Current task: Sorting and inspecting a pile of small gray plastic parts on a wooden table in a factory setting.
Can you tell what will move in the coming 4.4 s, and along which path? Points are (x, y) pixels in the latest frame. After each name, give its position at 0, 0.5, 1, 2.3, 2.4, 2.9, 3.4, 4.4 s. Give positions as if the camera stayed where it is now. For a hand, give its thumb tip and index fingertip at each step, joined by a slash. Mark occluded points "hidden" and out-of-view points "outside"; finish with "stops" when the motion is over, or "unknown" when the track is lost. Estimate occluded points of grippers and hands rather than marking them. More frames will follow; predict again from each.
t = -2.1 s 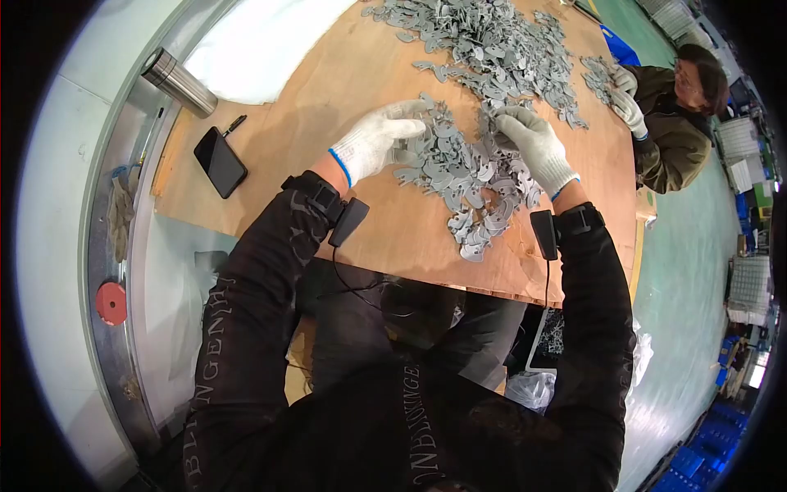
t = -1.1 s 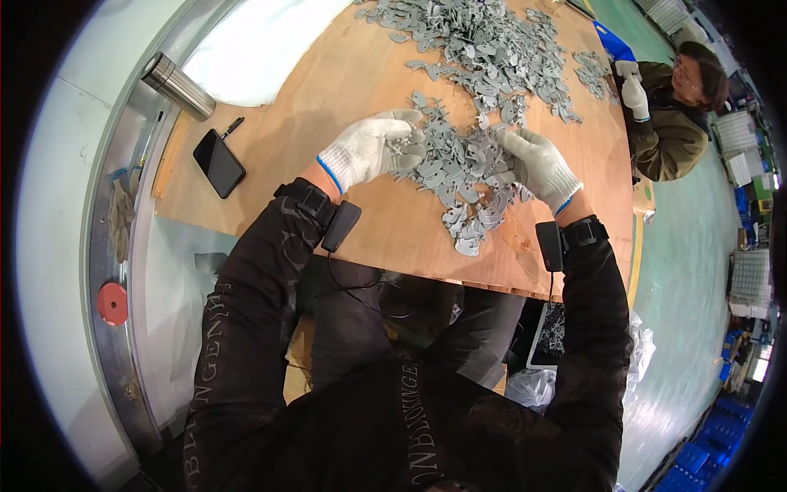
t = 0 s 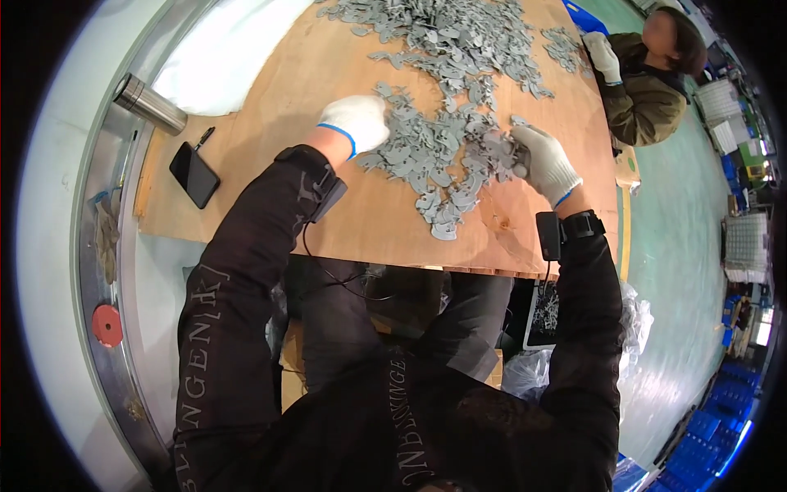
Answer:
bunch of gray plastic sprues: hidden hidden hidden (526, 227) (552, 256) (598, 311) hidden hidden
bunch of gray plastic sprues: (518, 159) (520, 191) hidden (554, 273) (568, 297) (592, 334) hidden hidden
left hand: (380, 124)/(370, 121) (375, 113)/(366, 116) (379, 87)/(376, 86) (537, 207)/(548, 213) (563, 239)/(572, 243) (612, 299)/(614, 302) (616, 323)/(618, 315) (386, 147)/(383, 132)
right hand: (515, 127)/(507, 133) (539, 172)/(541, 178) (466, 111)/(468, 117) (576, 258)/(559, 241) (591, 288)/(576, 266) (617, 342)/(608, 313) (611, 346)/(615, 333) (470, 204)/(492, 177)

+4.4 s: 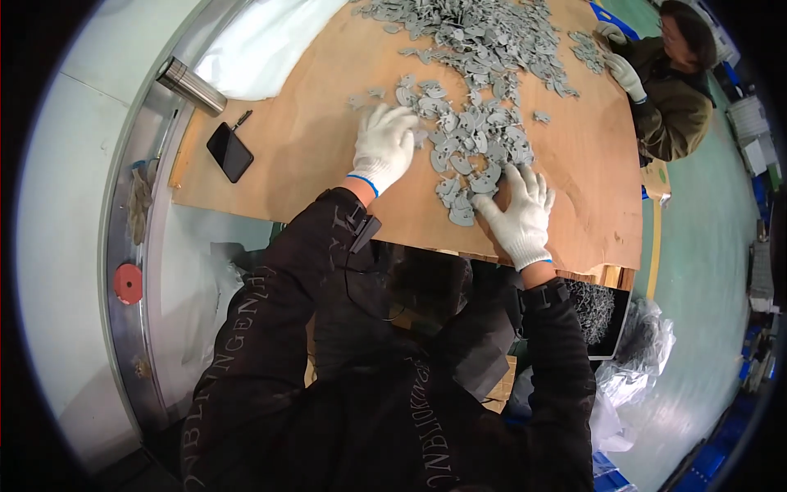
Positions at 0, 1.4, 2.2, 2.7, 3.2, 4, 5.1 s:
batch of flat gray plastic parts: (467, 148) (462, 160) (466, 172) (475, 173) (462, 184) (478, 184) (461, 184)
left hand: (411, 136)/(409, 122) (382, 132)/(379, 109) (397, 141)/(397, 119) (436, 210)/(448, 193) (421, 192)/(431, 170) (441, 204)/(452, 182) (404, 142)/(407, 128)
right hand: (490, 194)/(512, 169) (528, 117)/(529, 109) (588, 242)/(589, 230) (613, 326)/(617, 321) (546, 234)/(551, 218) (525, 198)/(519, 183) (525, 131)/(540, 118)

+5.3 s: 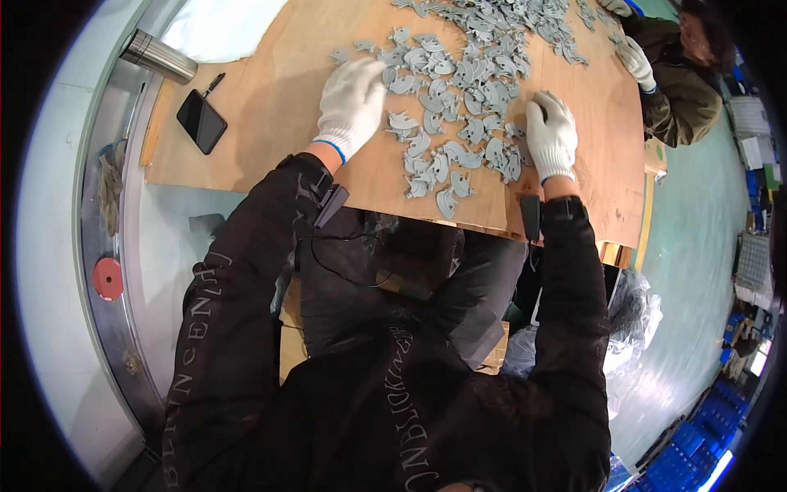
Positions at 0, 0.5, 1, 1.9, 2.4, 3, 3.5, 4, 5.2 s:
batch of flat gray plastic parts: (453, 145) (448, 152) (440, 162) hidden hidden hidden hidden hidden hidden
batch of flat gray plastic parts: hidden hidden (451, 87) (451, 87) (452, 87) (454, 136) (449, 119) (449, 131) (442, 135)
right hand: (527, 105)/(540, 93) (490, 130)/(509, 107) (480, 177)/(475, 138) (476, 244)/(457, 221) (497, 113)/(512, 82) (472, 148)/(468, 116) (459, 154)/(474, 121) (475, 142)/(476, 120) (551, 132)/(569, 118)

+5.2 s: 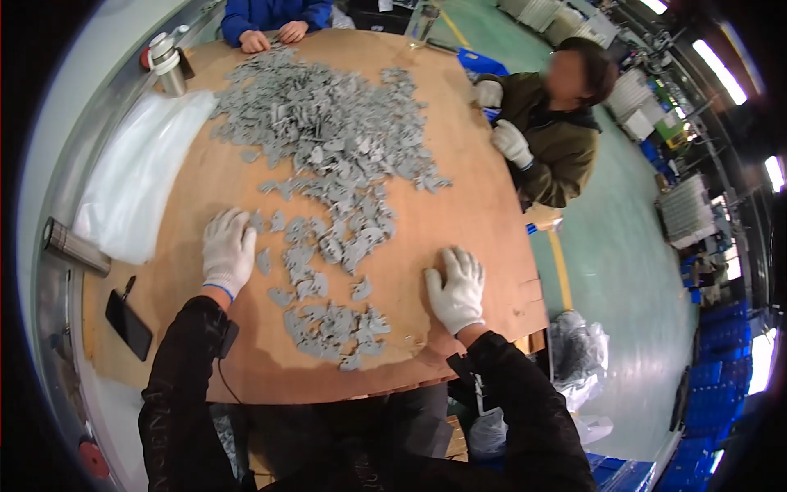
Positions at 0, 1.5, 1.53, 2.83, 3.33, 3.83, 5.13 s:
batch of flat gray plastic parts: (332, 322) (332, 322) (332, 322) (332, 322) (332, 320) (339, 308) (340, 303)
left hand: (250, 228)/(245, 214) (255, 218)/(251, 207) (255, 217)/(251, 207) (261, 213)/(254, 200) (314, 308)/(294, 267) (303, 284)/(289, 255) (305, 273)/(287, 241)
right hand: (436, 271)/(450, 249) (407, 187)/(408, 193) (410, 186)/(408, 194) (501, 349)/(508, 337) (356, 333)/(358, 299) (360, 266)/(368, 235) (382, 224)/(371, 219)

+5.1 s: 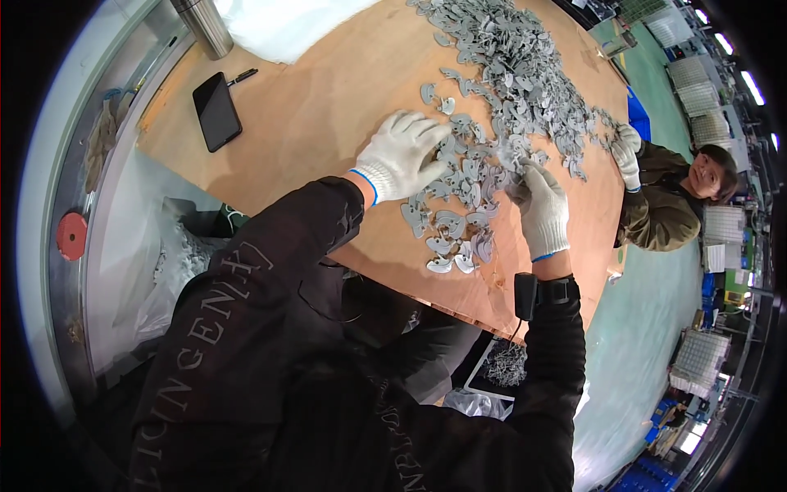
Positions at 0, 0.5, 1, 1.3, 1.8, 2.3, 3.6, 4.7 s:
batch of flat gray plastic parts: (455, 203) (455, 203) (455, 203) (455, 203) (452, 218) (442, 215) (449, 219) (450, 217)
small gray plastic sprue: (516, 182) (538, 221) hidden hidden hidden hidden hidden hidden
left hand: (442, 163)/(446, 126) (435, 154)/(444, 126) (425, 146)/(433, 126) (435, 160)/(446, 133) (436, 157)/(446, 132) (436, 160)/(446, 135) (435, 157)/(442, 145) (453, 151)/(458, 135)
right hand: (529, 168)/(520, 159) (554, 226)/(547, 216) (544, 391)/(545, 387) (550, 376)/(557, 372) (481, 264)/(490, 247) (471, 215)/(478, 197) (493, 192)/(499, 177) (511, 239)/(521, 226)

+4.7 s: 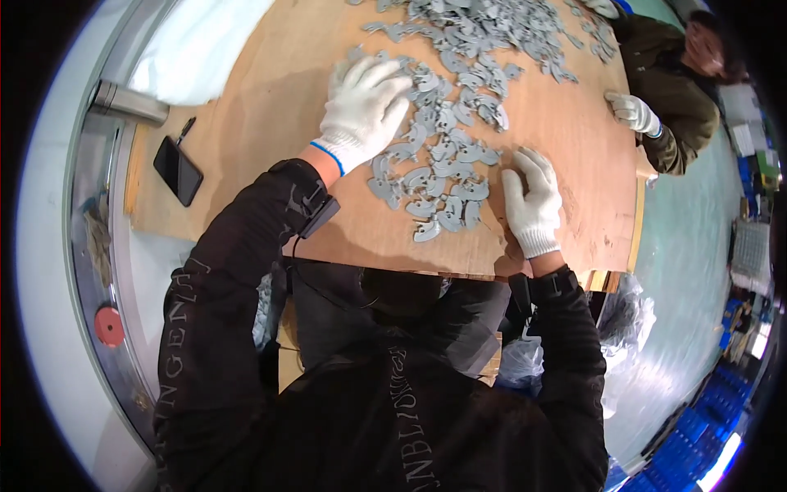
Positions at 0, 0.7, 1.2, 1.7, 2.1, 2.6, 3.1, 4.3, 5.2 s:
batch of flat gray plastic parts: (437, 172) (436, 176) (446, 193) (438, 189) (433, 199) (409, 275) hidden hidden hidden
small batch of flat gray plastic parts: hidden hidden hidden hidden hidden (427, 143) (427, 143) (436, 178) (441, 177)
left hand: (410, 103)/(409, 84) (391, 182)/(388, 144) (386, 201)/(394, 180) (357, 175)/(374, 141) (375, 197)/(400, 168) (389, 264)/(416, 249) (364, 181)/(372, 159) (396, 166)/(399, 147) (428, 136)/(441, 112)
right hand: (513, 174)/(519, 156) (483, 185)/(500, 157) (486, 227)/(492, 192) (507, 185)/(516, 146) (485, 192)/(488, 155) (443, 263)/(436, 230) (490, 247)/(486, 227) (498, 190)/(485, 172) (501, 195)/(500, 167)

